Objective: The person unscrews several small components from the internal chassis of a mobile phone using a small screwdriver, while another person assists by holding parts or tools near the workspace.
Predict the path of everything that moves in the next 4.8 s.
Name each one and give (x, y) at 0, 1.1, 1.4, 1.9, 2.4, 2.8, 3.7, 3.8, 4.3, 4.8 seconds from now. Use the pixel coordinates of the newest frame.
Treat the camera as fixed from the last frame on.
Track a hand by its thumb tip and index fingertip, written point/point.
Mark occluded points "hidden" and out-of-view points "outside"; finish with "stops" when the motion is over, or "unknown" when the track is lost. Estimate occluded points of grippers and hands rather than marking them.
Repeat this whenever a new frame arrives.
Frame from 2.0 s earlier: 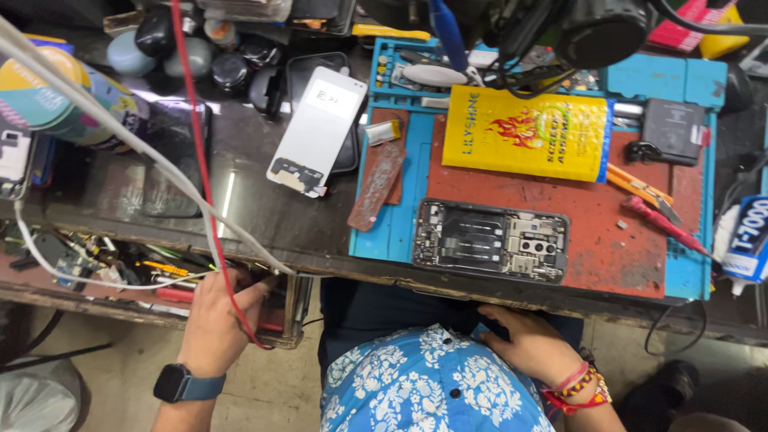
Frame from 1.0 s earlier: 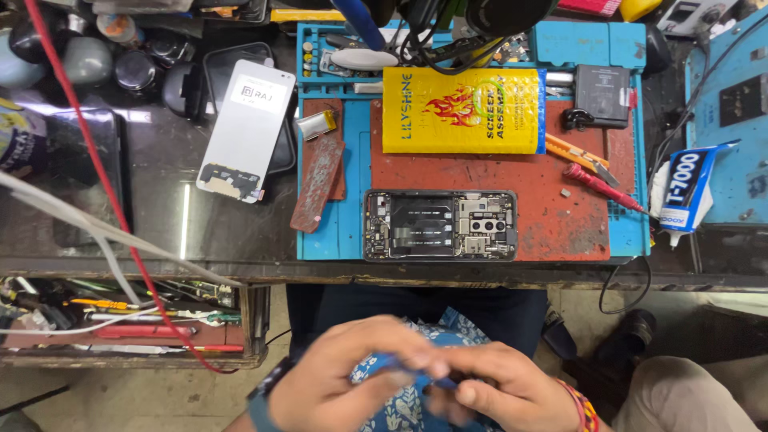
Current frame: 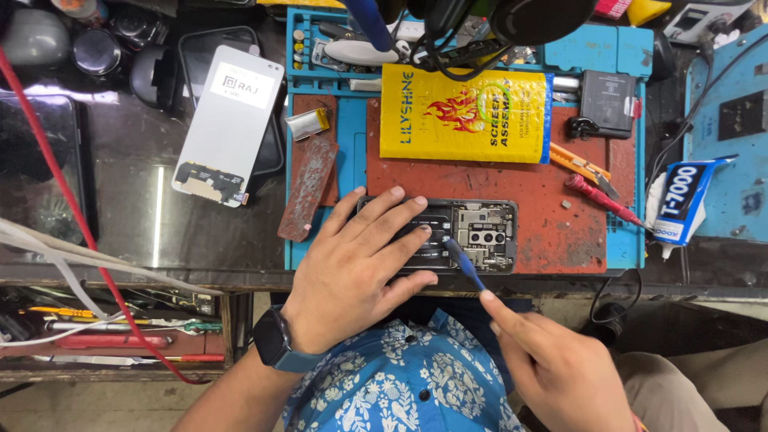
blue toothbrush: (478, 282) (480, 283) (497, 286) (499, 286) (490, 283) (495, 286) (516, 220) (525, 218) (517, 218) (562, 210)
right hand: (502, 336)/(485, 290) (501, 334)/(489, 291) (532, 337)/(509, 290) (532, 323)/(509, 281) (522, 321)/(499, 279) (526, 323)/(502, 280) (564, 251)/(528, 223) (574, 247)/(534, 216) (564, 248)/(527, 221) (597, 240)/(572, 205)

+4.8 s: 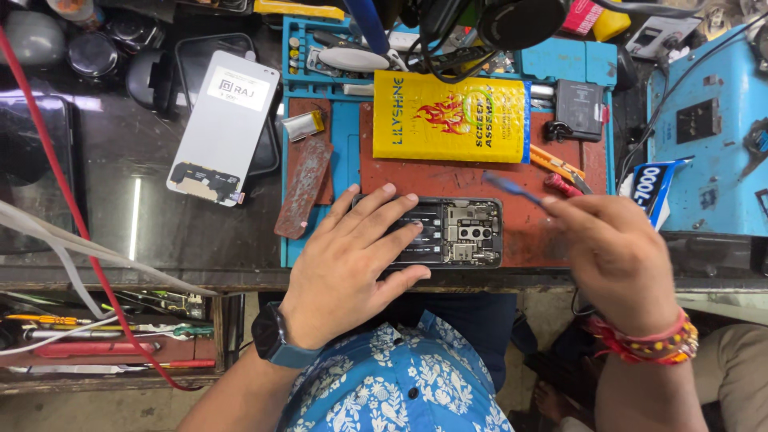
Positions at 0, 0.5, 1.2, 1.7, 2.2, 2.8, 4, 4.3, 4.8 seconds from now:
blue toothbrush: (540, 202) (550, 189) (572, 210) (572, 210) (572, 210) (528, 197) (588, 230) (547, 209) (533, 194)
open phone chassis: (426, 232) (426, 232) (426, 232) (426, 232) (426, 232) (426, 232) (378, 228) (428, 251) (430, 235)
left hand: (424, 275)/(415, 230) (425, 275)/(417, 228) (424, 274)/(415, 225) (424, 274)/(415, 227) (424, 272)/(413, 226) (423, 272)/(416, 221) (365, 302)/(328, 207) (420, 303)/(418, 234) (426, 281)/(426, 221)
right hand: (572, 230)/(549, 199) (563, 208)/(565, 183) (461, 231)/(447, 199) (454, 223)/(448, 201) (456, 222)/(452, 202) (537, 208)/(538, 191) (497, 197)/(492, 155) (547, 224)/(560, 204) (547, 206)/(538, 193)

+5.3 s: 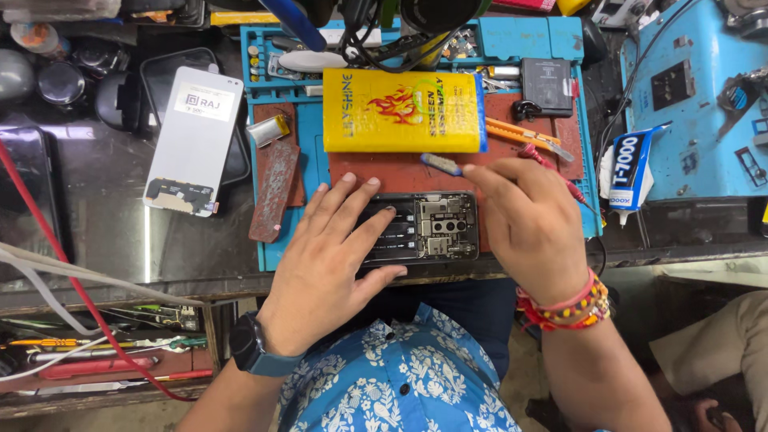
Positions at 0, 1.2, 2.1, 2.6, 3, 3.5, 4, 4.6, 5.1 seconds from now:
blue toothbrush: (470, 174) (497, 263) (511, 242) (504, 232) (518, 209) (535, 149) (575, 97) stops
red precision screwdriver: (562, 179) (562, 179) (562, 179) (562, 179) (562, 179) (562, 179) (540, 173) (532, 194) (518, 197)
left hand: (400, 273)/(389, 211) (392, 280)/(375, 222) (411, 269)/(440, 235) (410, 269)/(437, 235) (411, 270)/(438, 235) (413, 269)/(436, 236) (421, 269)/(436, 235) (409, 270)/(436, 235) (408, 269)/(437, 235)
right hand: (488, 195)/(470, 172) (507, 289)/(506, 272) (495, 265)/(476, 239) (483, 257)/(469, 221) (491, 248)/(491, 215) (533, 188)/(525, 154) (546, 175)/(550, 161) (533, 201)/(552, 162) (517, 207)/(539, 163)

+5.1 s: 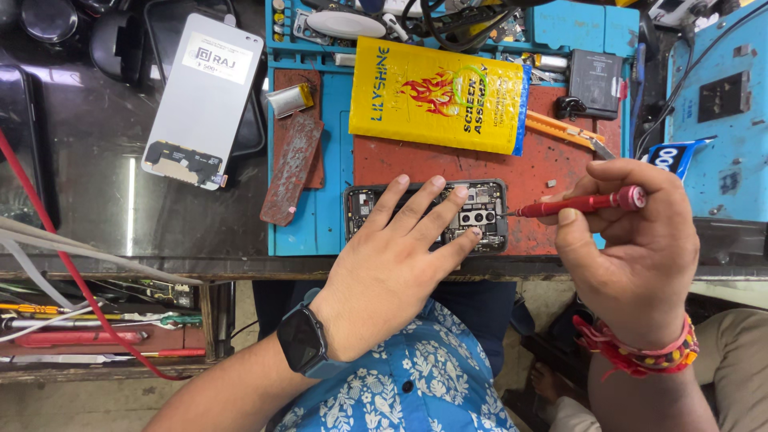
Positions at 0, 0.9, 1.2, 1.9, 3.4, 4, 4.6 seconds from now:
red precision screwdriver: (578, 205) (572, 215) (570, 210) (538, 214) (685, 204) (653, 299) (596, 284)
left hand: (436, 266)/(473, 233) (433, 265)/(472, 232) (433, 264)/(470, 234) (435, 265)/(472, 234) (530, 177)/(558, 167) (390, 260)/(383, 230) (371, 272)/(366, 215)
right hand: (568, 213)/(602, 170) (561, 221)/(584, 192) (552, 226)/(572, 210) (554, 234)/(542, 216) (693, 219)/(721, 183) (700, 300)/(648, 273) (643, 274)/(597, 273)

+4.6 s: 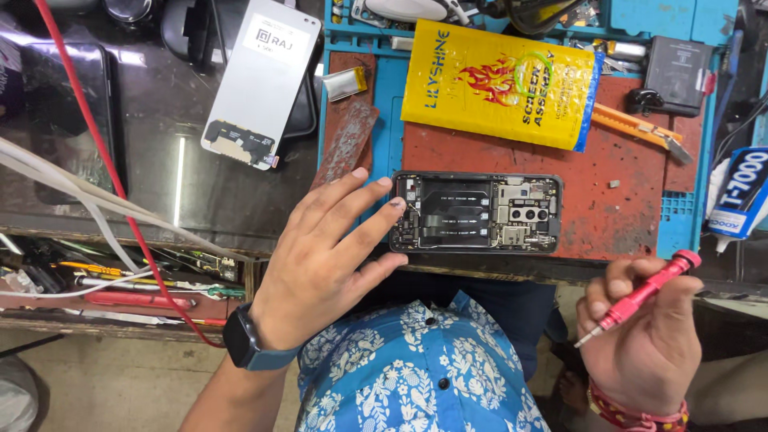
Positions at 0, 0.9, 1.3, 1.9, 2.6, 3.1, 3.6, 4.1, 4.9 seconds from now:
red precision screwdriver: (640, 296) (628, 292) (615, 272) (474, 142) (461, 142) (451, 146) (448, 153) hidden hidden
left hand: (399, 261)/(400, 202) (433, 267)/(419, 221) (439, 266)/(424, 215) (429, 252)/(416, 207) (426, 252)/(413, 209) stops
right hand: (696, 291)/(642, 285) (678, 290)/(631, 282) (641, 277)/(622, 248) (459, 155)/(470, 124) (444, 157)/(452, 131) (434, 158)/(443, 136) (412, 169)/(464, 161) (419, 164)/(470, 164) (406, 172)/(407, 157)

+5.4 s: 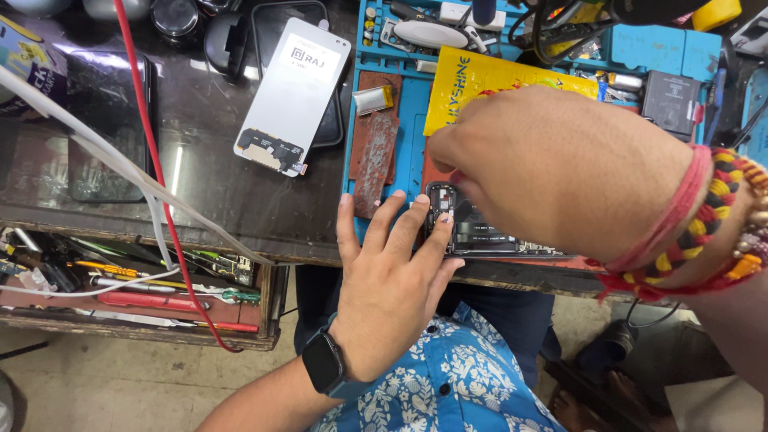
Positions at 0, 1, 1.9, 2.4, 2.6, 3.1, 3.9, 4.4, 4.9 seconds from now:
red precision screwdriver: hidden hidden hidden hidden hidden (533, 235) (568, 273) (489, 310) (491, 307)
worn reddish-brown rubber strip: (374, 164) (374, 164) (374, 164) (374, 164) (374, 164) (374, 164) (374, 164) (374, 164) (418, 157)
left hand: (456, 266)/(445, 223) (457, 265)/(446, 220) (459, 264)/(448, 220) (456, 263)/(448, 220) (457, 262)/(449, 219) (449, 263)/(444, 223) (443, 269)/(441, 234) (400, 236)/(381, 201) (430, 210)/(424, 197)
right hand: (475, 182)/(463, 174) (445, 171)/(456, 155) (456, 177)/(450, 162) (468, 186)/(452, 162) (468, 186)/(453, 162) (519, 255)/(520, 235) (582, 292)/(563, 253) (480, 311)/(475, 272) (482, 309)/(476, 277)

